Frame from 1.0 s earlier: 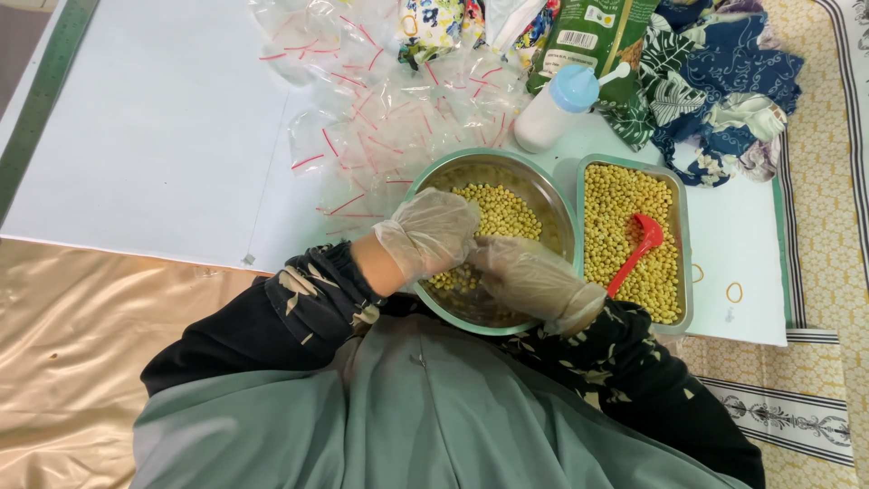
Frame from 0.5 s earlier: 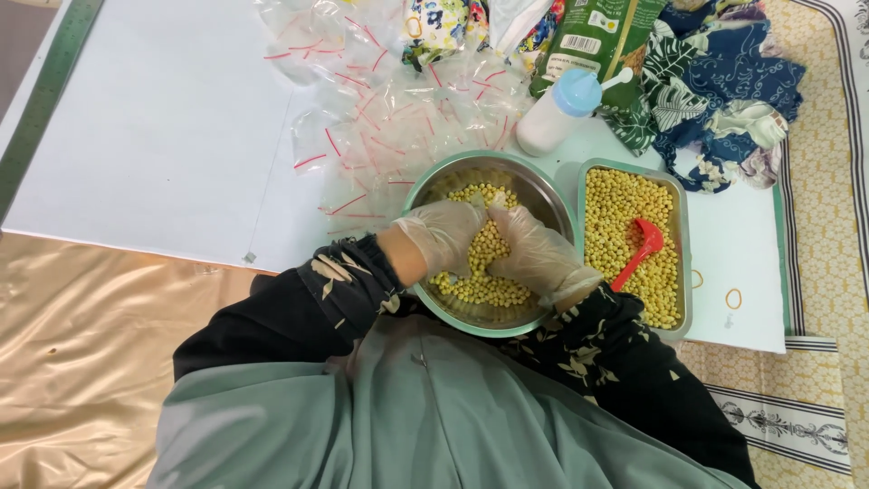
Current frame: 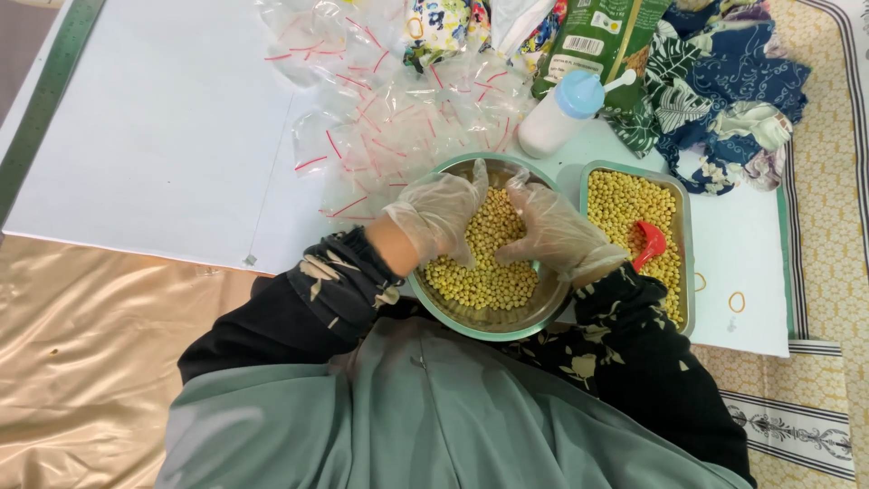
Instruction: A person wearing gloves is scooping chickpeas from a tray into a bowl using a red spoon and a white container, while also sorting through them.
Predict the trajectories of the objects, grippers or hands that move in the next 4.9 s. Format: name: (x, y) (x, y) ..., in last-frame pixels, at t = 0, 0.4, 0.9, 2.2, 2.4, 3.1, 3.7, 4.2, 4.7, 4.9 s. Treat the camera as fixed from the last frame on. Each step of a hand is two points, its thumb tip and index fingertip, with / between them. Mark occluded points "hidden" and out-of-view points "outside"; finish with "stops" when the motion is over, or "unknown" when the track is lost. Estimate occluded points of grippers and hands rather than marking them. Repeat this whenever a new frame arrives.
pile of yellow chickpeas: (486, 254) (483, 266) (483, 267) (487, 256) (485, 258) (464, 275) (469, 272) (475, 258) (487, 240) (489, 243)
left hand: (486, 277)/(478, 189) (487, 265)/(475, 213) (453, 264)/(447, 240) (447, 262)/(459, 228) (455, 269)/(447, 243) (462, 214)/(491, 173) (460, 197)/(488, 170) (466, 200)/(495, 170) (477, 216)/(484, 193) (473, 279)/(491, 194)
right hand: (488, 259)/(502, 191) (475, 259)/(484, 220) (501, 301)/(490, 244) (497, 292)/(504, 201) (481, 278)/(477, 216) (463, 299)/(447, 234) (443, 285)/(446, 220) (490, 278)/(471, 275) (496, 296)/(478, 276) (515, 278)/(498, 221)

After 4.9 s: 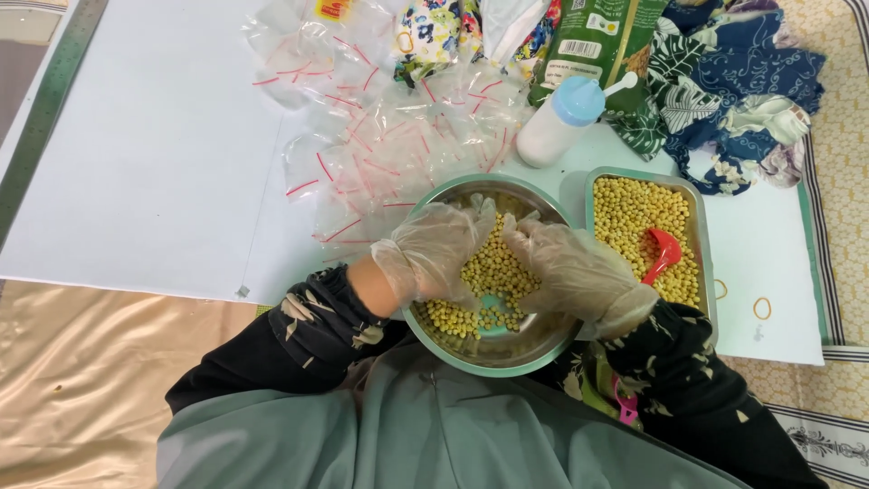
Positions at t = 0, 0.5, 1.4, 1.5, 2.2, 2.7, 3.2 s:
pile of yellow chickpeas: (492, 272) (490, 287) (483, 295) (481, 286) (477, 279) (476, 288) (475, 306)
left hand: (477, 311)/(491, 220) (491, 297)/(500, 246) (469, 331)/(448, 302) (462, 350)/(433, 323) (439, 276)/(442, 254) (473, 315)/(482, 236) (472, 304)/(457, 269)
right hand: (521, 308)/(500, 248) (482, 304)/(473, 253) (504, 310)/(473, 295) (510, 330)/(486, 331) (502, 305)/(494, 245) (492, 301)/(461, 243) (459, 303)/(461, 264)

